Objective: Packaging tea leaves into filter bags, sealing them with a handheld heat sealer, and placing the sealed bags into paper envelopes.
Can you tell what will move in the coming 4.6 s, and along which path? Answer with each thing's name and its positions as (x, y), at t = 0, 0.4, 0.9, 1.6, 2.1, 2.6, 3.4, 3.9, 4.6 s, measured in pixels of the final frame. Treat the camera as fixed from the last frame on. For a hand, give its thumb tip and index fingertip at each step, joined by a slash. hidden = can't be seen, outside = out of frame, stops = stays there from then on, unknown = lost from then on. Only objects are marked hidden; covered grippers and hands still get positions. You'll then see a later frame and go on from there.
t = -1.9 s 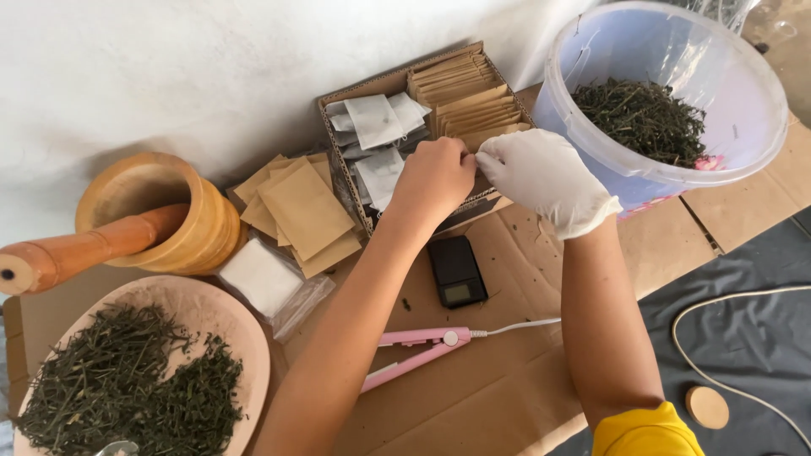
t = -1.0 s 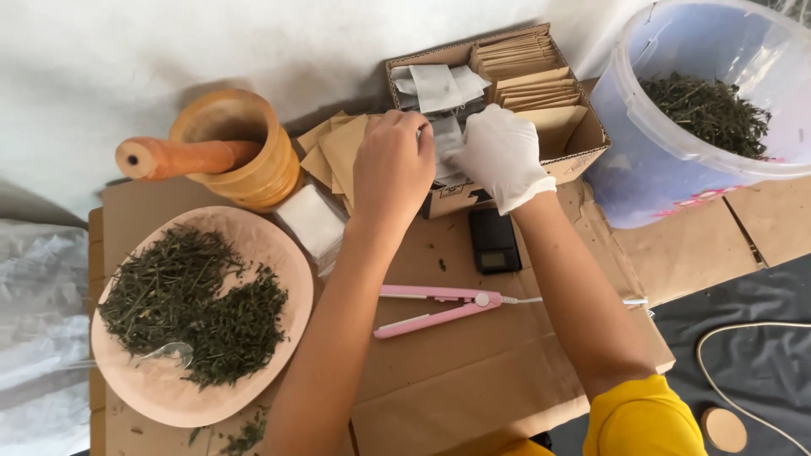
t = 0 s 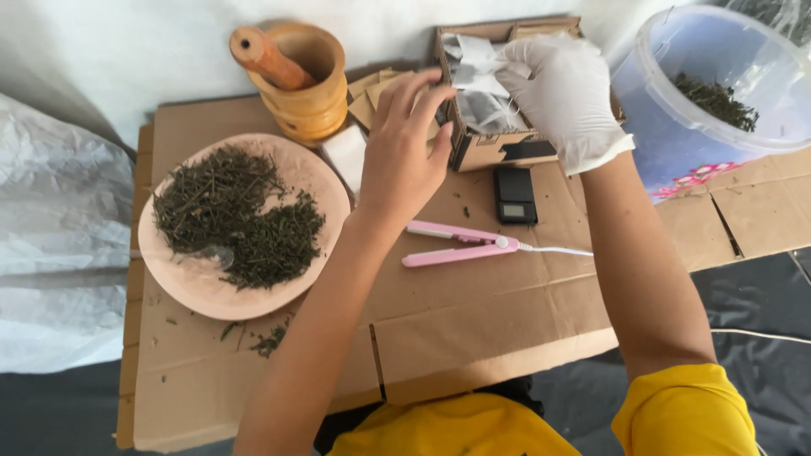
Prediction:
white filter tea bag with string: (482, 76) (468, 140) (534, 169) stops
left hand: (446, 122)/(452, 94) (463, 153)/(465, 153) (465, 203)/(475, 194) (465, 203)/(479, 190) (473, 203)/(484, 190) (507, 209)/(504, 189) (513, 219)/(508, 199) (514, 221)/(509, 202) (505, 208)/(501, 197)
right hand: (505, 67)/(499, 62) (492, 134)/(482, 109) (538, 171)/(546, 164) (531, 206)/(569, 155) (559, 185)/(590, 145) (543, 209)/(543, 195) (542, 209)/(543, 191) (543, 209)/(544, 190) (518, 220)/(529, 188)

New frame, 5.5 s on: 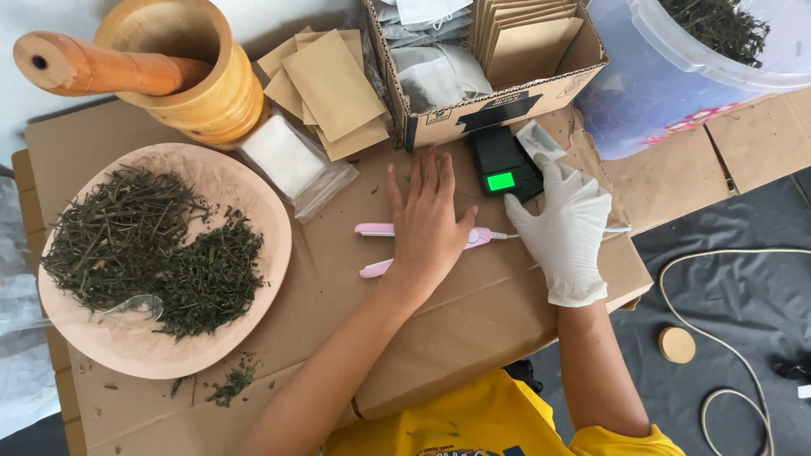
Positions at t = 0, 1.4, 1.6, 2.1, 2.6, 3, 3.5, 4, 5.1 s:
white filter tea bag with string: (540, 142) (499, 160) (499, 160) (490, 172) (481, 162) stops
black digital pocket scale: (495, 162) (492, 171) (492, 170) (481, 177) (476, 182) stops
black plastic scale cover: (528, 181) (530, 181) (529, 182) (543, 153) (520, 158) stops
pink handheld heat sealer: (473, 237) (473, 237) (473, 237) (473, 237) (473, 237) (473, 237) (473, 237) (447, 247) (446, 246)
left hand: (471, 210)/(445, 159) (496, 200)/(481, 145) (496, 202)/(479, 147) (485, 211)/(468, 159) (482, 216)/(459, 139) (474, 216)/(454, 133) (435, 216)/(428, 186) (438, 249)/(428, 222) (420, 235)/(417, 215)
right hand: (510, 199)/(537, 159) (527, 199)/(537, 161) (509, 205)/(536, 157) (536, 181)/(575, 140) (497, 172)/(496, 160) (505, 174)/(490, 148) (503, 158)/(491, 149) (522, 125)/(507, 150) (497, 180)/(505, 126)

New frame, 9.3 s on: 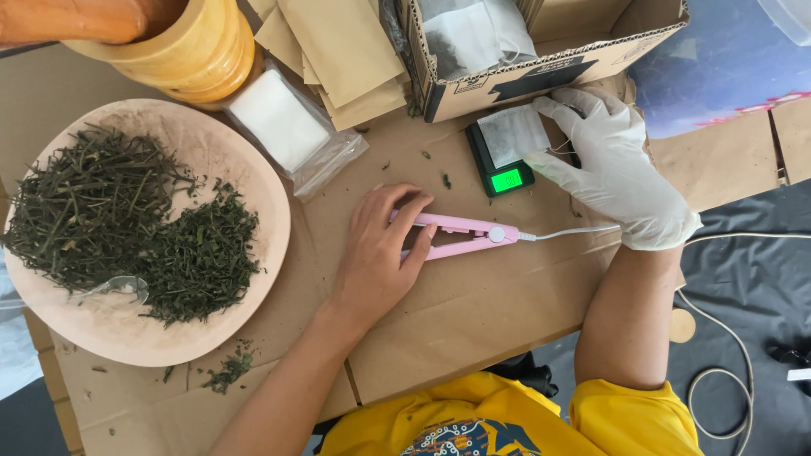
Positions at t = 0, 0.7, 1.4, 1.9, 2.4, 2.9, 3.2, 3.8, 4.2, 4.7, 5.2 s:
white filter tea bag with string: (513, 134) (513, 134) (513, 134) (513, 134) (513, 134) (510, 126) (520, 113) (534, 112) (396, 257) (323, 202) (338, 206)
pink handheld heat sealer: (465, 234) (464, 235) (464, 234) (465, 235) (465, 234) (461, 215) (458, 219) (449, 226) (451, 225) (410, 208) (418, 202)
left hand: (428, 225)/(430, 202) (428, 224)/(430, 201) (427, 224)/(429, 201) (429, 224)/(431, 201) (429, 224)/(429, 201) (433, 199)/(424, 176) (407, 204)/(402, 179) (372, 209)/(376, 185) (416, 260)/(397, 175) (320, 188)/(320, 159) (317, 195)/(325, 150)
right hand: (528, 157)/(536, 101) (526, 159)/(537, 100) (532, 142)/(539, 103) (560, 118)/(556, 87) (543, 140)/(537, 106) (537, 127)/(542, 130) (570, 98)/(576, 99) (574, 112)/(585, 73) (409, 228)/(403, 224) (419, 256)/(402, 179) (422, 234)/(409, 170)

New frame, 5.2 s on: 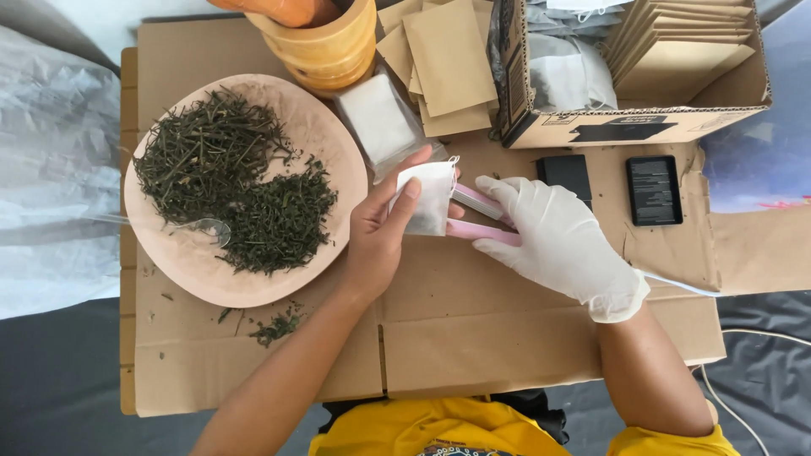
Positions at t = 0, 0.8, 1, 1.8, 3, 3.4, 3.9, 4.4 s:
white filter tea bag with string: (424, 199) (428, 208) (426, 203) (456, 196) (460, 225) (447, 207) stops
pink handheld heat sealer: (484, 217) (540, 174) (526, 199) (532, 188) (501, 209) stops
left hand: (415, 184)/(429, 147) (432, 199)/(413, 197) (431, 190)/(435, 182) (452, 217)/(454, 206) (461, 221)/(446, 178) (461, 219)/(456, 180) (448, 205)/(450, 205) (452, 211)/(451, 198)
right hand: (482, 245)/(483, 186) (522, 191)/(524, 147) (505, 224)/(501, 162) (509, 209)/(508, 147) (488, 228)/(481, 187) (473, 231)/(486, 188) stops

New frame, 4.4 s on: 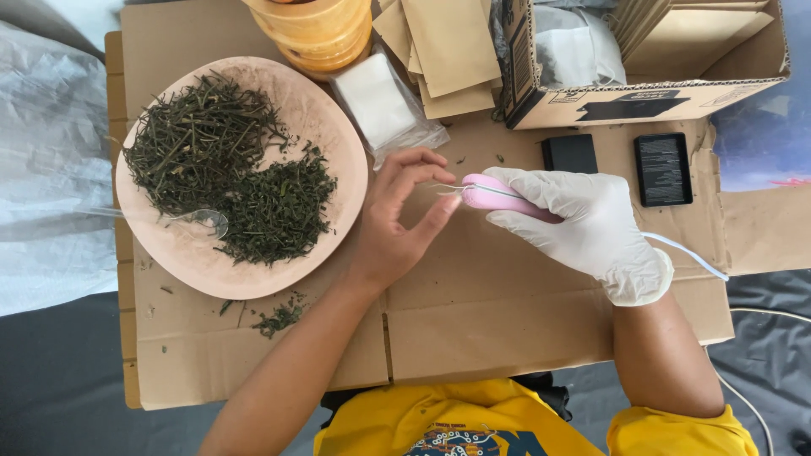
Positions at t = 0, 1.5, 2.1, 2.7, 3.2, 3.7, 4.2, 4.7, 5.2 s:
left hand: (454, 196)/(452, 182) (448, 187)/(451, 181) (452, 192)/(457, 190) (442, 185)/(441, 193) (437, 182)/(446, 210) stops

